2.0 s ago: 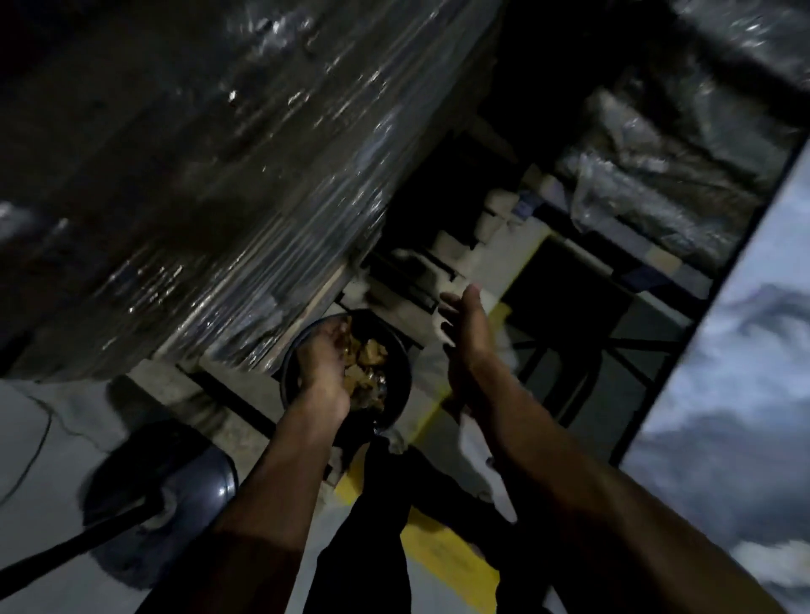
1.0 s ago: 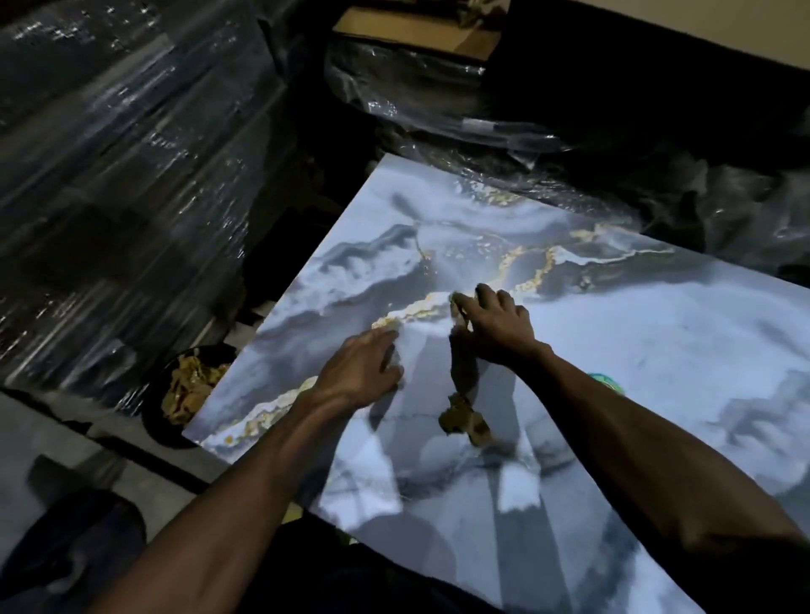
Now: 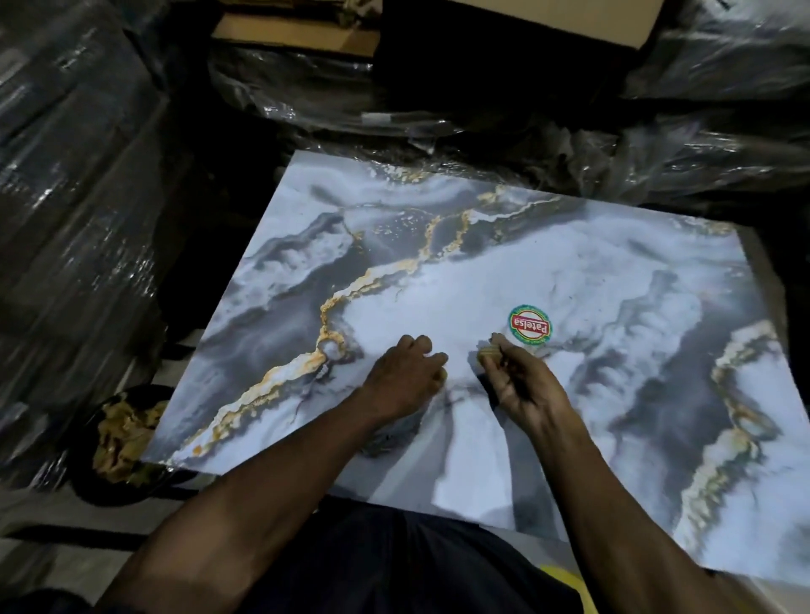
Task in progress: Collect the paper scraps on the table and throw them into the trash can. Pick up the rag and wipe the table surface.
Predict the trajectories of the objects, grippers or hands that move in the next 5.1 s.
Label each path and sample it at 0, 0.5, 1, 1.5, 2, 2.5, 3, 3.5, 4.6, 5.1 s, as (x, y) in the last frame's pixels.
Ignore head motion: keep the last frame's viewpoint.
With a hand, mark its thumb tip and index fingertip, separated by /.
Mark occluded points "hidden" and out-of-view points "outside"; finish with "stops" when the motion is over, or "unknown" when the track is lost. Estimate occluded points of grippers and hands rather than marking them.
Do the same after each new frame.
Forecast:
bunch of brown paper scraps: (489, 356) (513, 395) (469, 406) (424, 417) (378, 429) (222, 421) (65, 413) (77, 432) hidden hidden
bunch of brown paper scraps: (440, 375) (396, 369) (348, 362) (289, 386) (222, 413) (143, 444) (80, 494) (76, 471) hidden hidden
left hand: (431, 377)/(432, 369) (405, 363)/(415, 357) (350, 335)/(342, 347) (302, 321)/(318, 349) (208, 358)/(221, 387) (94, 397)/(130, 414) (17, 470)/(29, 478) (32, 462)/(46, 452) (85, 405)/(104, 383) outside
right hand: (488, 341)/(491, 336) (511, 366)/(512, 383) (443, 375)/(446, 395) (404, 385)/(412, 397) (390, 383)/(373, 393) (314, 354)/(321, 387) (84, 370)/(66, 389) (107, 420)/(89, 424) (157, 439)/(194, 413) outside

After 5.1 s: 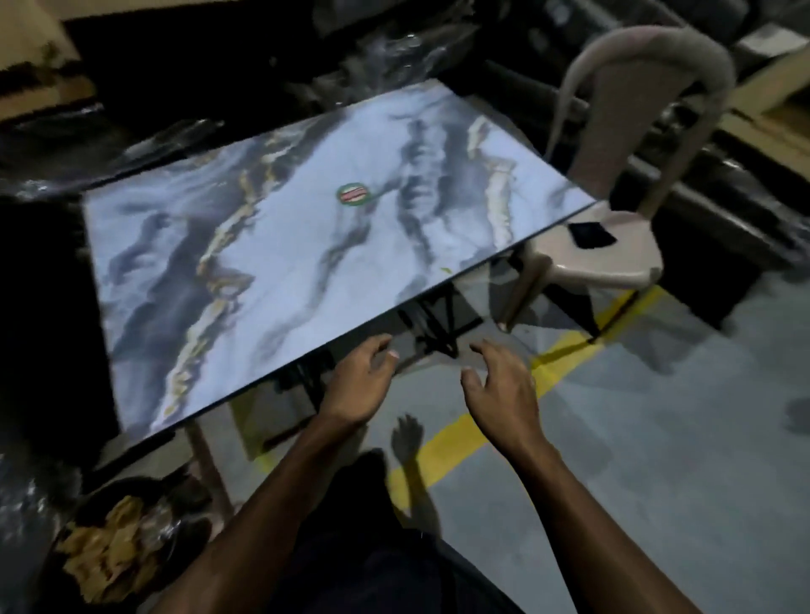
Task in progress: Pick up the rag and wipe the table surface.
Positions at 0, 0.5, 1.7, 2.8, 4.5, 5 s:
dark navy rag: (591, 234) (591, 234) (591, 234) (629, 198) hidden hidden
left hand: (396, 351)/(393, 338) (583, 219)/(582, 216) (597, 190)/(595, 199) (621, 199)/(626, 195) (692, 49)/(696, 59) (564, 158)/(567, 146)
right hand: (469, 369)/(473, 344) (627, 294)/(632, 285) (650, 189)/(645, 193) (641, 188)/(636, 181) unknown

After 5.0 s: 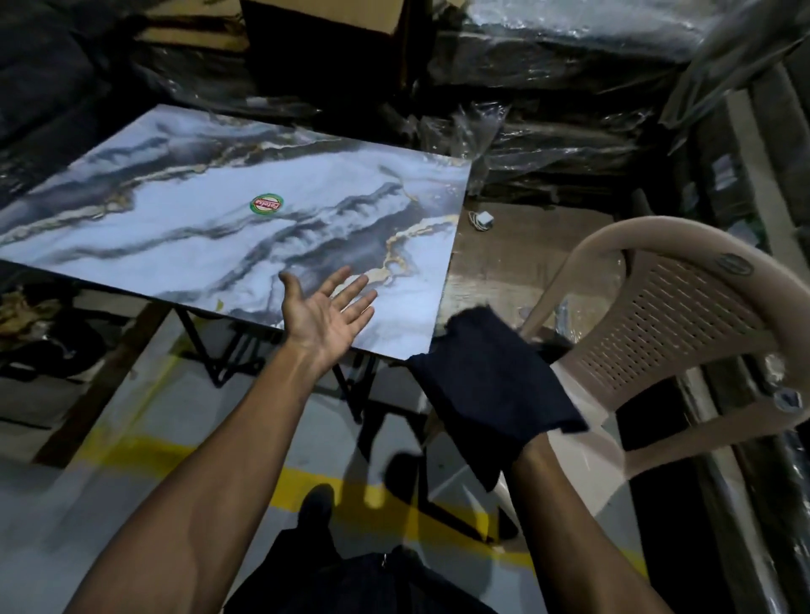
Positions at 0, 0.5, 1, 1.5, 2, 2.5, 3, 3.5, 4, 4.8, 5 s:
dark navy rag: hidden (380, 282) (374, 285) (403, 299) (396, 315) (374, 331) (308, 306) (360, 271) (390, 275) (417, 195) (378, 196)
left hand: (284, 267)/(354, 269) (305, 230)/(314, 240) (290, 265)/(293, 242) (290, 263)/(292, 242) (240, 267)/(240, 252) (238, 274)/(234, 257) (234, 268)/(231, 257) (233, 269)/(233, 259) (263, 227)/(263, 219) (289, 190)/(288, 183) (288, 188)/(288, 184)

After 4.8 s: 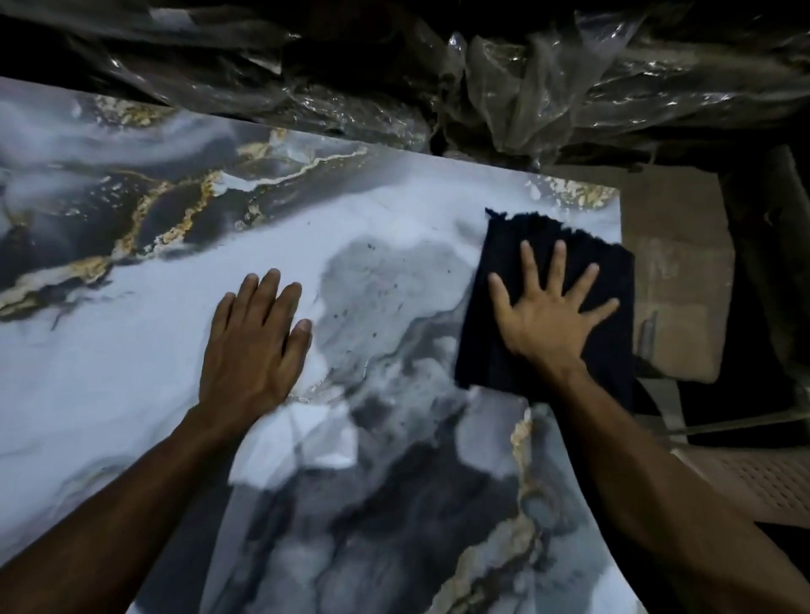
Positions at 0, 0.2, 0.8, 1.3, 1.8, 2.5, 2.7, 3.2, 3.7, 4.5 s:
dark navy rag: (548, 308) (471, 308) (547, 222) (506, 370) (406, 210) (424, 354) (358, 499) (406, 460) (458, 589) (392, 549)
left hand: (300, 324)/(289, 289) (296, 321)/(288, 289) (294, 316)/(287, 288) (278, 318)/(255, 277) (274, 306)/(254, 276) (270, 310)/(248, 272) (245, 311)/(240, 281) (175, 439)/(163, 377) (171, 436)/(158, 381) (164, 431)/(154, 386)
right hand: (495, 276)/(528, 243) (406, 291)/(429, 250) (498, 191)/(529, 167) (441, 358)/(457, 309) (342, 195)/(359, 159) (361, 328)/(387, 285) (285, 474)/(309, 415) (337, 425)/(372, 376) (392, 535)/(439, 478) (327, 499)/(369, 447)

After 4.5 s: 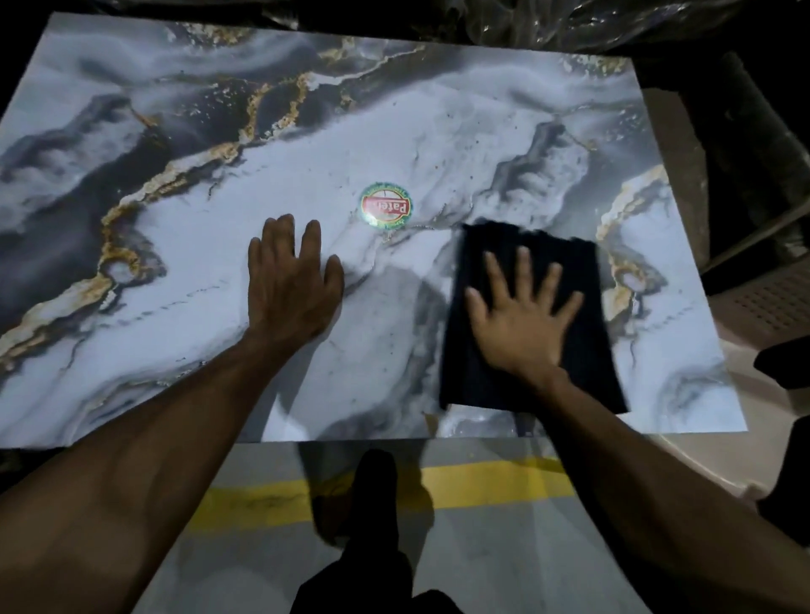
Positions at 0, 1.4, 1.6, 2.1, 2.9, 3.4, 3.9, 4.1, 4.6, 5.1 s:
dark navy rag: (530, 319) (498, 344) (412, 291) (478, 371) (505, 315) (403, 182) (490, 230) (488, 143) (417, 195) (419, 74)
left hand: (327, 262)/(307, 232) (228, 344)/(199, 303) (221, 344)/(195, 306) (222, 350)/(196, 305) (251, 219)/(232, 197) (251, 176)/(236, 157) (238, 156)/(230, 157) (252, 158)/(235, 131) stops
right hand: (471, 292)/(491, 255) (443, 319)/(473, 280) (352, 265)/(380, 227) (419, 344)/(451, 301) (443, 296)/(464, 260) (344, 160)/(361, 129) (433, 211)/(456, 182) (439, 122)/(465, 97) (358, 185)/(373, 156) (375, 50)/(393, 29)

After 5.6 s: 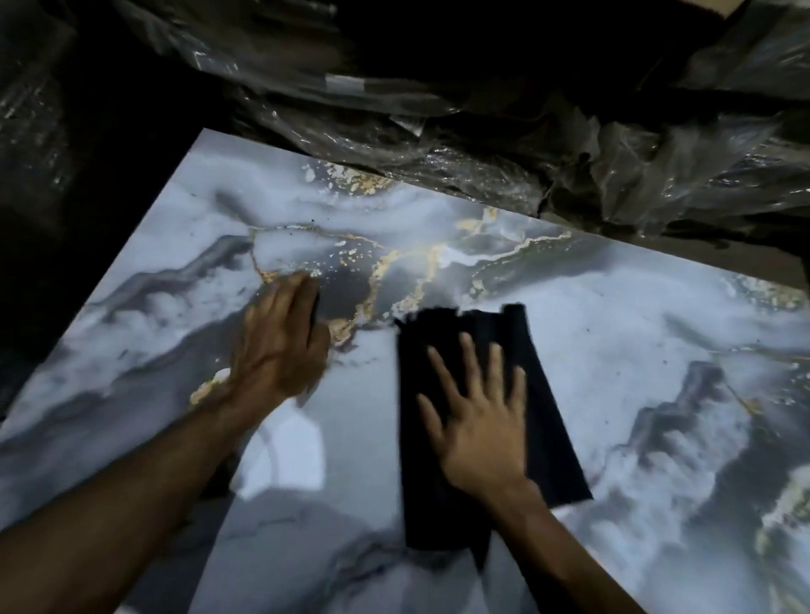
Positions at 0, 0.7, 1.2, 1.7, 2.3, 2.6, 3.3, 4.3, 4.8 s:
dark navy rag: (483, 425) (401, 246) (524, 381) (394, 520) (342, 558) (513, 558) outside (273, 441) (333, 503)
left hand: (316, 319)/(309, 285) (273, 285)/(268, 256) (279, 287)/(272, 253) (280, 291)/(270, 249) (279, 293)/(272, 250) (268, 283)/(264, 241) (51, 442)/(38, 388) (58, 443)/(24, 388) (91, 332)/(89, 294)
right hand: (423, 403)/(435, 357) (351, 222)/(373, 190) (480, 344)/(516, 317) (334, 481)/(369, 435) (285, 513)/(321, 457) (460, 500)/(502, 464) (413, 605)/(467, 558) (212, 402)/(263, 359) (293, 444)/(355, 412)

